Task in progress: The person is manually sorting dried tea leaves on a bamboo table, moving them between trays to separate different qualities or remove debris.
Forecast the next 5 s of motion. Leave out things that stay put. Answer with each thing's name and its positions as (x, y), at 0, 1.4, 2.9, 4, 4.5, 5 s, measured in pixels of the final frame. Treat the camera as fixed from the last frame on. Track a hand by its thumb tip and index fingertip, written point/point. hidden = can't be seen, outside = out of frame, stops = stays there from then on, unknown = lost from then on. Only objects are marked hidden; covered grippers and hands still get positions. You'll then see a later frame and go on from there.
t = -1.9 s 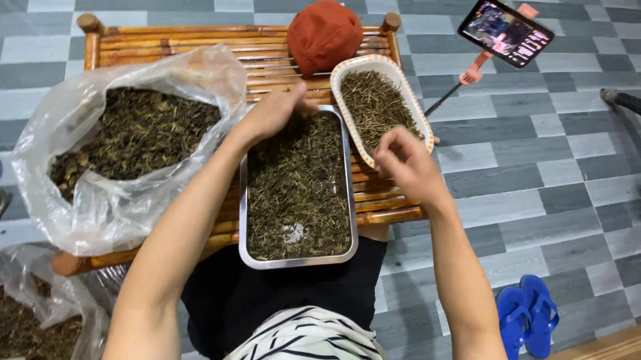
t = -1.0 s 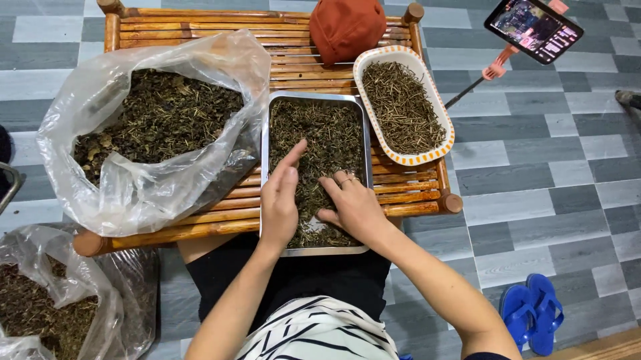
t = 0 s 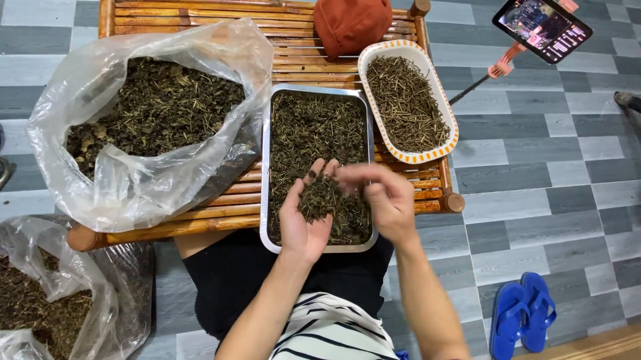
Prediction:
left hand: (302, 178)/(320, 160) (295, 185)/(315, 164) (296, 183)/(318, 180) (296, 190)/(315, 169) (298, 193)/(314, 173) (304, 193)/(317, 173)
right hand: (370, 187)/(342, 174) (358, 230)/(329, 215) (376, 208)/(324, 214) (364, 183)/(354, 183) (330, 179)/(328, 180) (323, 187)/(322, 187)

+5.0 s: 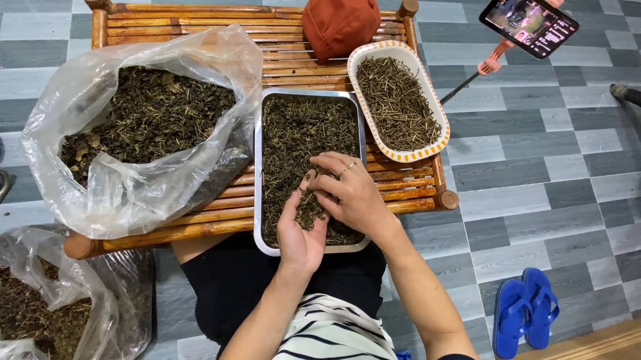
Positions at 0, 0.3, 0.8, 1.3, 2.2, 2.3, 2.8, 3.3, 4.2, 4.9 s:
handful of dried tea leaves: hidden hidden hidden hidden hidden hidden (299, 200) (304, 200) (307, 207) (311, 209)
left hand: (295, 194)/(308, 174) (296, 192)/(309, 176) (295, 192)/(310, 175) (334, 99)/(333, 99) (264, 176)/(290, 152) (265, 172)/(286, 149) (289, 168)/(301, 175) (281, 186)/(303, 164) (283, 193)/(305, 170) (287, 196)/(309, 172)
right hand: (313, 188)/(312, 188) (317, 190)/(316, 189) (313, 195)/(311, 198) (399, 125)/(402, 120) (308, 203)/(308, 184) (304, 195)/(307, 179) (299, 208)/(289, 196) (346, 197)/(323, 210) (357, 215)/(326, 223) (338, 181)/(336, 172)

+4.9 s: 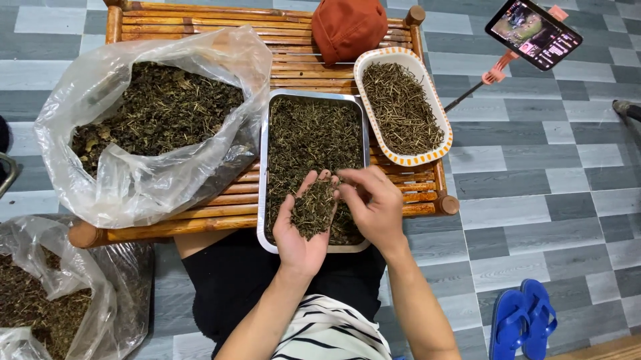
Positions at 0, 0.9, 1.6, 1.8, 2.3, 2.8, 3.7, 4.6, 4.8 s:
right hand: (342, 182)/(340, 172) (332, 184)/(328, 184) (339, 185)/(335, 186) (333, 188)/(328, 185) (331, 184)/(331, 186) (345, 175)/(346, 181) (353, 180)/(352, 176) (339, 213)/(331, 220) (346, 211)/(338, 220)

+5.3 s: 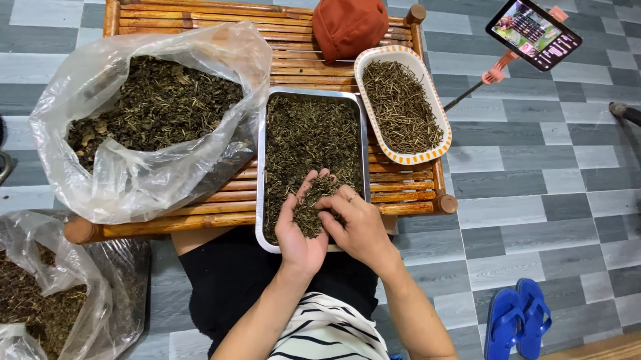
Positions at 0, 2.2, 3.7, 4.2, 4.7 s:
small dark tea pellet: hidden hidden (364, 192) (376, 175) hidden
right hand: (321, 211)/(319, 206) (446, 308)/(434, 313) (384, 159)/(361, 156) (378, 178)/(366, 146) (386, 150)/(373, 137)

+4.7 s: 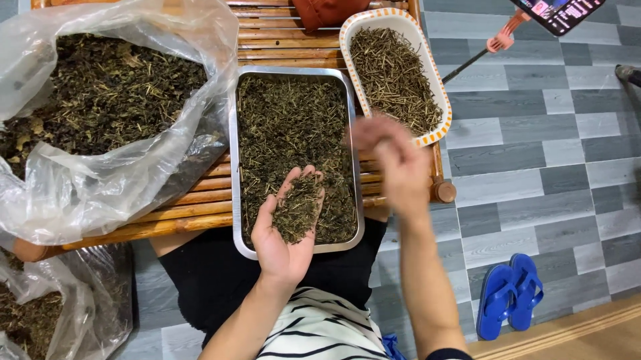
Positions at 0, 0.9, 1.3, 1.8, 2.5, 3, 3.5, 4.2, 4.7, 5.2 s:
handful of dried tea leaves: (297, 207) (297, 205) (297, 202) (297, 200) (299, 206) (292, 208) (300, 199) (298, 195) (287, 179) (284, 184)
left hand: (272, 195)/(296, 168) (272, 194)/(292, 164) (268, 193)/(292, 164) (271, 194)/(294, 163) (277, 195)/(296, 168) (272, 185)/(291, 180) (276, 184)/(299, 159) (273, 181)/(297, 155) (260, 169)/(280, 137) (255, 174)/(278, 141)
right hand: (376, 142)/(360, 127) (302, 234)/(294, 195) (304, 249)/(293, 224) (304, 243)/(298, 208) (298, 202)/(297, 196) (295, 201)/(296, 199) (386, 132)/(383, 140) (319, 190)/(319, 190) (315, 166)/(314, 168) (397, 119)/(394, 124)

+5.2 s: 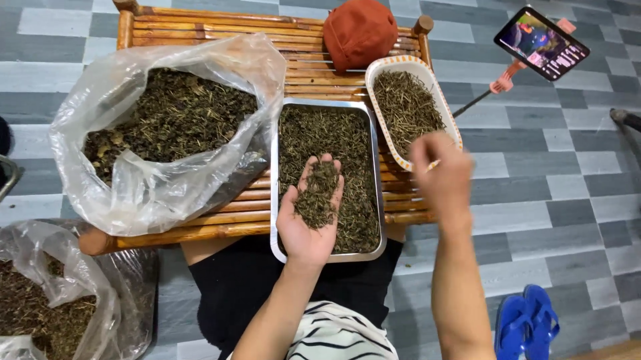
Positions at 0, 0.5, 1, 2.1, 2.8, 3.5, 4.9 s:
right hand: (417, 142)/(415, 146) (332, 223)/(331, 220) (354, 208)/(348, 209) (325, 219)/(325, 216) (337, 203)/(334, 209) (340, 205)/(332, 201) (348, 200)/(345, 204)

